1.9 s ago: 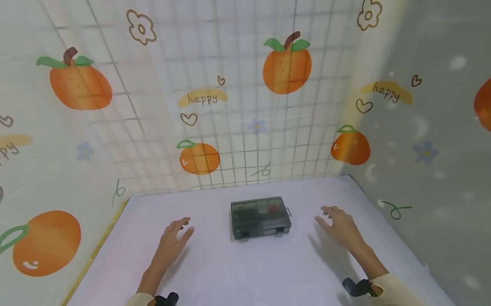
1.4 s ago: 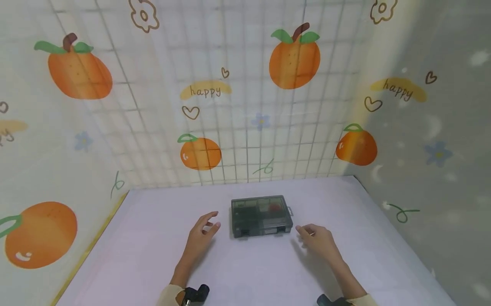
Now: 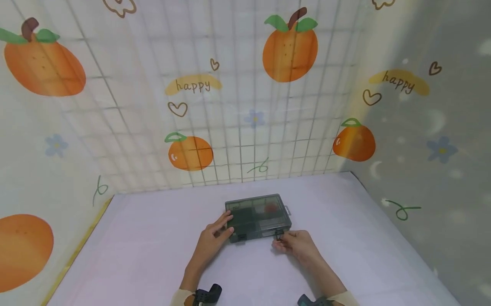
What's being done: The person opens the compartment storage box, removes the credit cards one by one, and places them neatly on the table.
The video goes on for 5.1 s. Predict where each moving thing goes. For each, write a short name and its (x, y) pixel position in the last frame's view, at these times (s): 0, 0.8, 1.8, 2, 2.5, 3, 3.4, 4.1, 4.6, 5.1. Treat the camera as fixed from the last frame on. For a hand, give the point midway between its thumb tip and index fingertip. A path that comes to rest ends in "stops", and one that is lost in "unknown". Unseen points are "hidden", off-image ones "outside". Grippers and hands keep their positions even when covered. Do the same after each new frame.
right hand: (277, 236) (263, 245) (239, 239) (238, 239) (239, 245) (248, 243) (273, 231) (284, 223) stops

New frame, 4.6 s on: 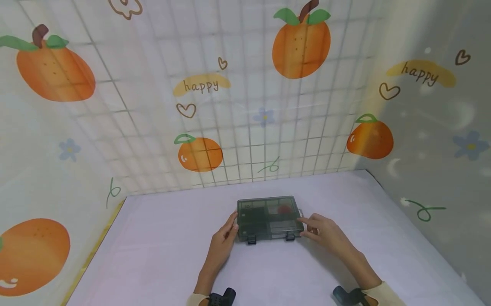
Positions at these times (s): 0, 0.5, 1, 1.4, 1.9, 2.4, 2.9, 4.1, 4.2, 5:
translucent gray compartment box with hinged lid: (269, 218) (269, 218) (269, 217) (269, 217) (268, 211) stops
right hand: (297, 228) (298, 225) (299, 215) (296, 196) (292, 177) (289, 181) (288, 186) (281, 206) (275, 212) (264, 227)

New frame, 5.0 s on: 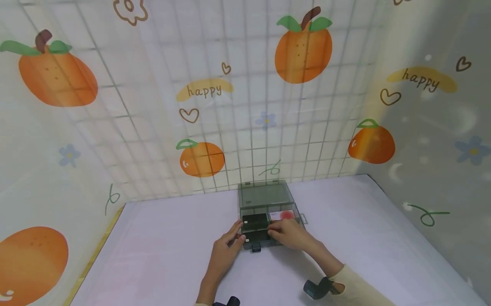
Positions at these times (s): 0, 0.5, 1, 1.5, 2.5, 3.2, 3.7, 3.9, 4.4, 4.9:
black credit card: (257, 235) (258, 235) (257, 236) (258, 235) (259, 233) (258, 231) (261, 226) (261, 226) (263, 228) (263, 232)
right hand: (267, 232) (267, 225) (267, 221) (270, 222) (266, 219) (264, 223) (269, 219) (269, 219) (272, 222) (272, 226)

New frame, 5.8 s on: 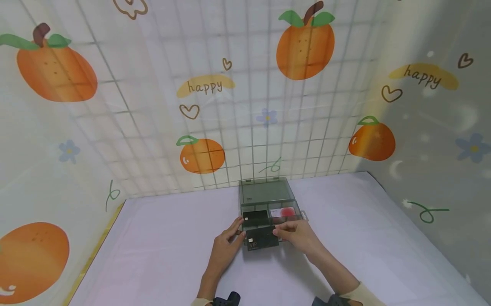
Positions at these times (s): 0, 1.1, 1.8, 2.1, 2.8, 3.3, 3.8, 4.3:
black credit card: (262, 238) (261, 249) (259, 255) (260, 258) (260, 260) stops
right hand: (271, 231) (270, 242) (269, 248) (268, 250) (268, 252) (269, 255) (271, 256) (273, 256)

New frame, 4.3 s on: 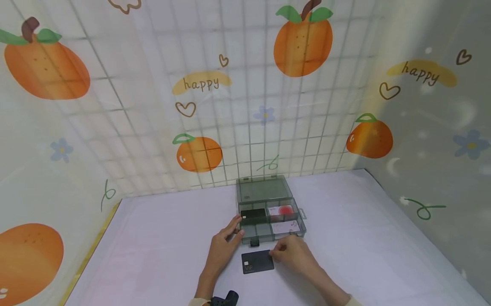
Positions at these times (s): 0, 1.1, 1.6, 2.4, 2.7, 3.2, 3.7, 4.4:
right hand: (271, 255) (277, 221) (275, 210) (270, 205) (268, 205) stops

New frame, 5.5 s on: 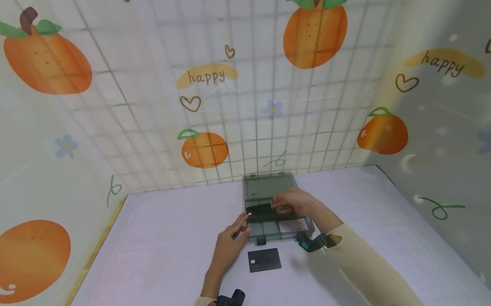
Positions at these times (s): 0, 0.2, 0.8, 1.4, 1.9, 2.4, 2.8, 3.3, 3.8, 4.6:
black credit card: (259, 210) (259, 209) (257, 207) (258, 206) (264, 200) (272, 199) (276, 202) (283, 205) (289, 210) (296, 220)
right hand: (271, 200) (272, 199) (266, 199) (266, 201) (273, 197) (282, 196) (288, 198) (294, 201) (299, 206) (306, 215)

